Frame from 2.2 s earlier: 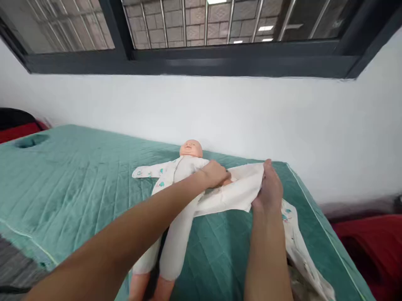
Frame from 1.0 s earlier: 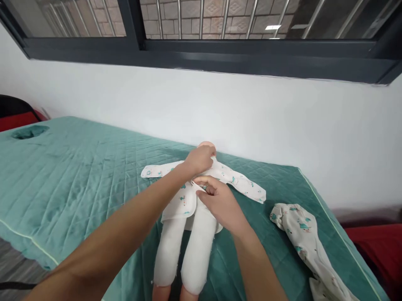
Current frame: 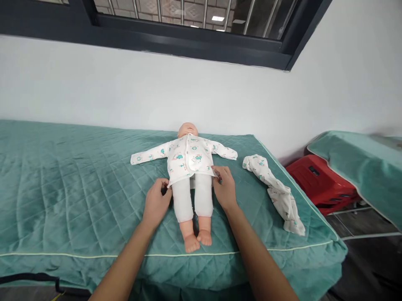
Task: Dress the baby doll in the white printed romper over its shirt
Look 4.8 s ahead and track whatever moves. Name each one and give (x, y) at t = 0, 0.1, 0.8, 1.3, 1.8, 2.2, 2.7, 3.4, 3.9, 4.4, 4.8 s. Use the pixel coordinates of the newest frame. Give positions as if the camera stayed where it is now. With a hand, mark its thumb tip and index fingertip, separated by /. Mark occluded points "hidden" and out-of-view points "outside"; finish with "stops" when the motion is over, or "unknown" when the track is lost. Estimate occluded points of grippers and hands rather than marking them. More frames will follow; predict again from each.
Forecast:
baby doll: (191, 171) (191, 171) (192, 171) (192, 161) (187, 161) stops
white printed baby shirt: (190, 156) (190, 158) (192, 159) (193, 155) (192, 155) (192, 153) (189, 151) (173, 151) stops
white printed romper: (276, 191) (276, 191) (276, 191) (276, 191) (276, 191) (276, 191) (276, 191) (286, 198) (319, 217) hidden hidden
left hand: (171, 186)/(169, 184) (168, 187)/(166, 186) (177, 146)/(185, 148) (151, 139)/(159, 139) unknown
right hand: (218, 179)/(210, 169) (220, 182)/(213, 172) (211, 149)/(205, 150) (224, 143)/(215, 142) (240, 153)/(242, 147) (241, 163)/(240, 156) (215, 161)/(215, 164) (261, 170)/(262, 165) (268, 151)/(275, 161) unknown

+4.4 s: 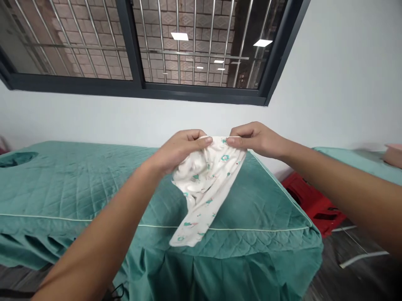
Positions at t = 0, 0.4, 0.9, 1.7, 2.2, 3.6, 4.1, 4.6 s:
baby doll: (199, 161) (199, 161) (199, 161) (199, 161) (199, 161) (201, 170) (201, 165) (200, 161)
white printed romper: (207, 182) hidden (159, 258) (192, 199) (193, 203) (201, 211) (204, 189) (200, 178)
left hand: (214, 140)/(207, 148) (188, 151)/(179, 160) (191, 187)/(198, 177) (195, 184)/(198, 182) (200, 196)/(205, 188) (210, 203)/(214, 198) (206, 180)/(209, 176) (204, 169)/(205, 167)
right hand: (227, 140)/(235, 150) (216, 153)/(219, 158) (192, 135)/(195, 146) (204, 179)/(199, 181) (207, 175)/(199, 176) (213, 202)/(212, 197) (219, 180)/(215, 178) (214, 169)/(211, 170)

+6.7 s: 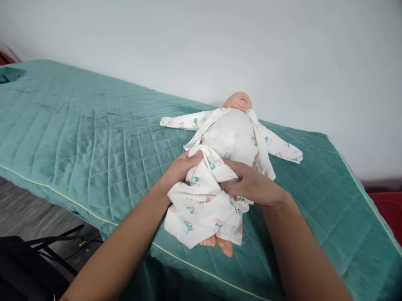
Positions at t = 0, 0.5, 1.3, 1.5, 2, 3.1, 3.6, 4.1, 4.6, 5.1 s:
white printed romper: (205, 199) (207, 199) (212, 194) (207, 199) (213, 220) (203, 199) (212, 185) (215, 200) (214, 203) (219, 182)
left hand: (205, 152)/(210, 162) (213, 181)/(215, 175) (220, 184)/(221, 172) (204, 184)/(212, 180) (199, 272)/(202, 237) (182, 187)/(184, 181) (191, 160)/(193, 158) (215, 169)/(216, 174) (227, 170)/(217, 178) (203, 135)/(199, 140)
right hand: (218, 189)/(212, 182) (223, 168)/(222, 164) (216, 173)/(214, 163) (205, 177)/(206, 170) (212, 195)/(210, 196) (208, 192)/(208, 191) (220, 165)/(221, 169) (230, 169)/(228, 177) (225, 178)/(238, 187) (260, 153)/(255, 160)

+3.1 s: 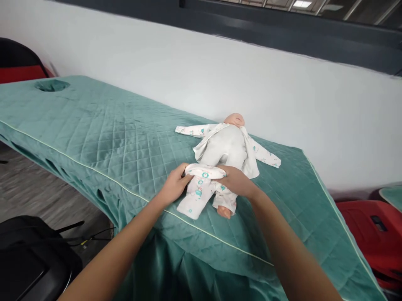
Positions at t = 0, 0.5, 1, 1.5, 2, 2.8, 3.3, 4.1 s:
white printed romper: (206, 188) (213, 179) (215, 188) (215, 188) (218, 177) (217, 181) (217, 181) (221, 174)
left hand: (193, 174)/(194, 171) (200, 157)/(201, 156) (218, 159)/(218, 165) (226, 159)/(219, 165) (209, 140)/(206, 144) (188, 132)/(186, 135) (211, 137)/(211, 137) (217, 136)/(212, 138)
right hand: (212, 176)/(212, 178) (220, 161)/(221, 165) (228, 160)/(226, 168) (224, 164)/(232, 172) (248, 154)/(245, 160) (255, 161)/(260, 159) (256, 162)/(257, 159) (245, 141)/(247, 149)

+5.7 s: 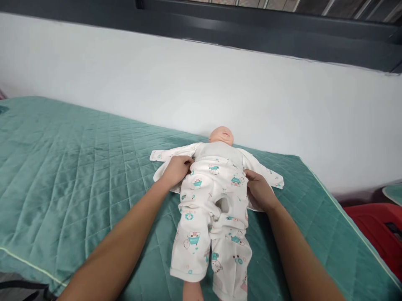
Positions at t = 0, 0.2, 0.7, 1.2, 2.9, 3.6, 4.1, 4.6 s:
left hand: (191, 164)/(194, 167) (199, 156)/(202, 156) (215, 158)/(209, 160) (201, 151)/(196, 154) (197, 172)/(206, 165) unknown
right hand: (238, 182)/(240, 180) (244, 169)/(244, 168) (228, 163)/(234, 166) (234, 151)/(237, 155) (232, 176)/(228, 170) (229, 173)/(226, 167) (231, 168)/(228, 166) (237, 168)/(233, 168)

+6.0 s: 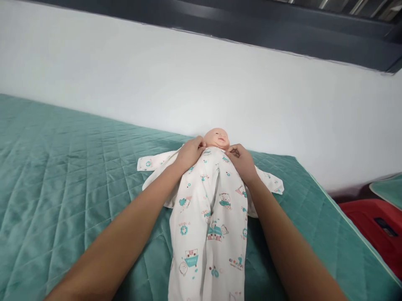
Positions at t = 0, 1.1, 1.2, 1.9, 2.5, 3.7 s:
white printed romper: (210, 213) (211, 219) (211, 223) (219, 249) (210, 221) (209, 228)
left hand: (202, 147)/(204, 148) outside outside outside outside/(179, 290) (154, 273)/(165, 249)
right hand: (227, 152)/(228, 153) outside outside outside outside (260, 261)/(250, 247)

